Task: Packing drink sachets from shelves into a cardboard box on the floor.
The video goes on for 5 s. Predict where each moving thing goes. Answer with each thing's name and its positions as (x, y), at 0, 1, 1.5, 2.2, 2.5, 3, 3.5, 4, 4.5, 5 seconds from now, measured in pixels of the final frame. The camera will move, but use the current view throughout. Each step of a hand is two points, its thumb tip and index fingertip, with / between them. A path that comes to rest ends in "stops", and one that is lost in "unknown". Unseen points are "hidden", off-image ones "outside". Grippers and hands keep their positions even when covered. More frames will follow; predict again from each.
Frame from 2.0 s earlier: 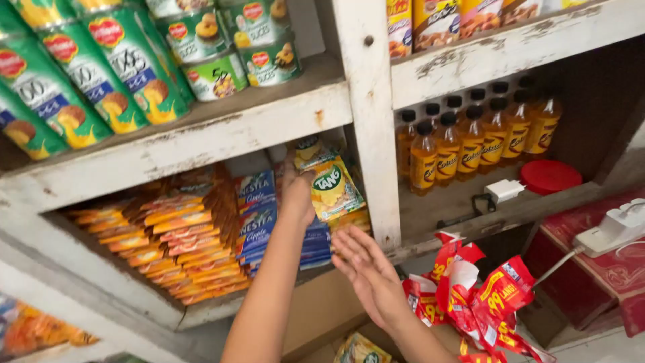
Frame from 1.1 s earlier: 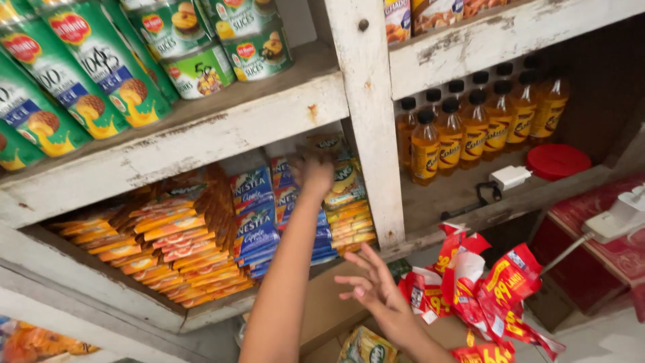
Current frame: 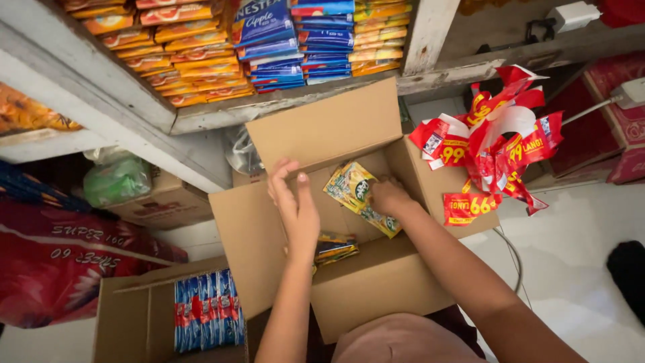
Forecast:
yellow Tang sachet strip: (363, 199) (361, 231) (360, 245) (369, 245) (371, 242) (369, 235) (336, 198) (333, 183) (341, 177) (335, 147)
left hand: (303, 176)/(297, 167) (352, 228)/(348, 223) (353, 245)/(348, 210) (363, 252)/(336, 194) (361, 248)/(337, 196) (353, 235)/(352, 214) (322, 206)/(314, 186) (321, 193)/(307, 173) (324, 184)/(311, 161) (321, 157)/(305, 136)
right hand: (371, 202)/(373, 189) (366, 220)/(364, 206) (372, 190)/(374, 186) (399, 168)/(397, 173) (395, 172)/(400, 179) (403, 163)/(398, 180) (380, 228)/(369, 232) (356, 253)/(350, 257) (357, 259)/(351, 247) (374, 229)/(366, 216)

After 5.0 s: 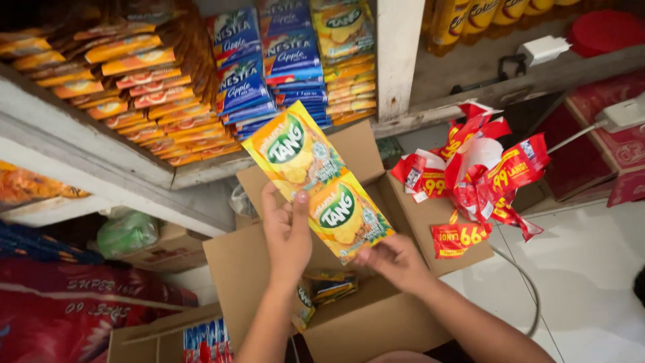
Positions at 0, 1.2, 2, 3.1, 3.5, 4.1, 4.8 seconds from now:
yellow Tang sachet strip: (319, 183) outside (339, 6) stops
yellow Tang sachet strip: (376, 229) (376, 229) (376, 229) (346, 225) (339, 232) (326, 241) (330, 237)
left hand: (302, 193)/(288, 176) outside outside (282, 247)/(279, 233) (316, 238)/(313, 220) (325, 238)/(338, 238) (327, 236)/(333, 232)
right hand: (365, 255)/(357, 244) (341, 34)/(322, 46) (369, 119)/(357, 128) (371, 228)/(364, 224) (351, 219)/(341, 221) (345, 196)/(343, 184) (351, 201)/(347, 204)

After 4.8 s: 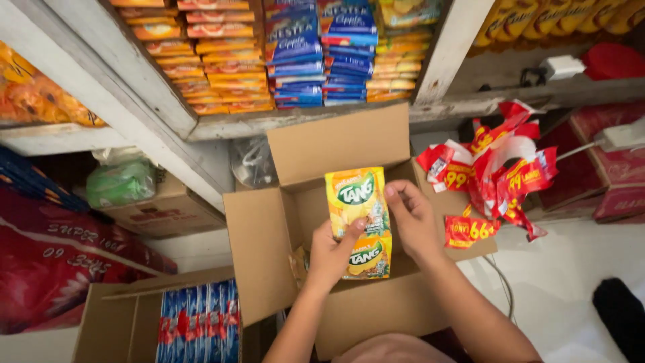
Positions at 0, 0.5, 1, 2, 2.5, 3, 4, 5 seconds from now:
yellow Tang sachet strip: (360, 224) (343, 127) outside outside hidden hidden hidden hidden
yellow Tang sachet: hidden hidden hidden hidden (316, 254) (322, 261) (328, 216) (303, 212)
blue Nestea sachet: hidden hidden hidden hidden hidden hidden (379, 223) (361, 224)
left hand: (360, 222)/(363, 219) (328, 113)/(328, 96) outside outside (320, 154)/(298, 108) (306, 219)/(306, 193) (317, 217)/(312, 202) (289, 216)/(276, 205)
right hand: (388, 190)/(381, 193) (386, 190)/(380, 177) (373, 58)/(395, 4) (376, 148)/(391, 111) (349, 227)/(337, 217) (351, 262)/(330, 262) (380, 221)/(376, 207) (374, 212)/(362, 198)

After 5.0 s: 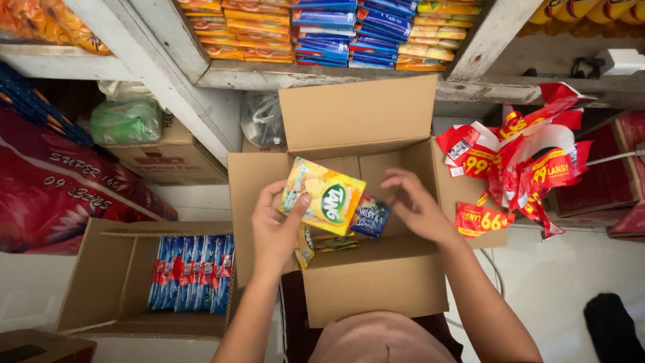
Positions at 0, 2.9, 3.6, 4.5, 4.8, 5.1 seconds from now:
yellow Tang sachet: (337, 242) (337, 242) (346, 235) (388, 215) (388, 213) (404, 57)
left hand: (306, 197)/(294, 182) (376, 77)/(367, 63) (318, 235)/(311, 211) (379, 217)/(377, 206) (378, 206)/(381, 201) (385, 62)/(392, 38)
right hand: (395, 205)/(385, 188) (364, 245)/(364, 238) (369, 245)/(360, 230) (392, 189)/(391, 179) (403, 163)/(409, 159) (402, 176)/(404, 171)

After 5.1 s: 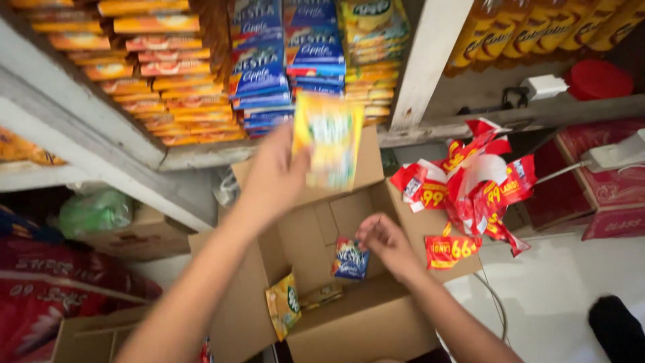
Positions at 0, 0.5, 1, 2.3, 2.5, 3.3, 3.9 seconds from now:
yellow Tang sachet: (328, 140) (364, 3) (361, 10) hidden hidden hidden (378, 8)
yellow Tang sachet strip: (321, 296) (321, 296) hidden (315, 321) (328, 304) (330, 247) (323, 219)
left hand: (311, 148)/(313, 128) (348, 8)/outside (349, 20)/outside (318, 295)/(314, 278) (319, 286)/(316, 274) (311, 260)/(293, 234) (325, 245)/(318, 232)
right hand: (364, 234)/(365, 229) (380, 95)/(375, 68) (381, 59)/(377, 29) (322, 327)/(314, 313) (321, 305)/(319, 300) (356, 240)/(346, 229) (374, 212)/(359, 206)

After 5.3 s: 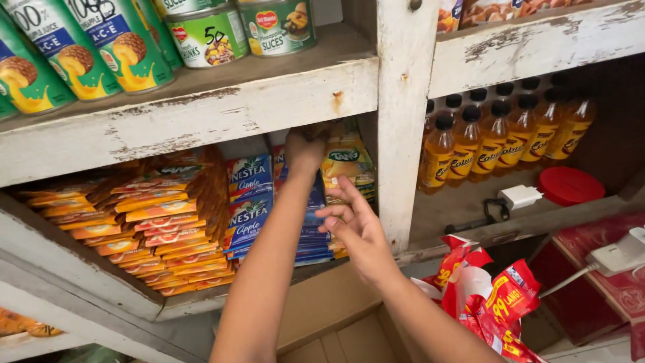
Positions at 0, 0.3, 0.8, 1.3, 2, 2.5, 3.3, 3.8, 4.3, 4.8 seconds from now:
yellow Tang sachet strip: (343, 153) (340, 157) hidden hidden hidden (327, 159) (327, 159) hidden hidden hidden
yellow Tang sachet strip: outside outside outside outside outside outside (288, 158) (319, 138) (324, 138) hidden
left hand: (328, 130)/(315, 122) (320, 136)/(312, 141) (270, 281)/(263, 273) outside outside outside (272, 121)/(263, 113) (312, 113)/(303, 109) (317, 124)/(319, 120) unknown
right hand: (330, 222)/(341, 178) (334, 248)/(343, 207) outside outside outside outside (295, 222)/(281, 203) (314, 174)/(312, 163) (317, 182)/(310, 153) (329, 277)/(318, 258)

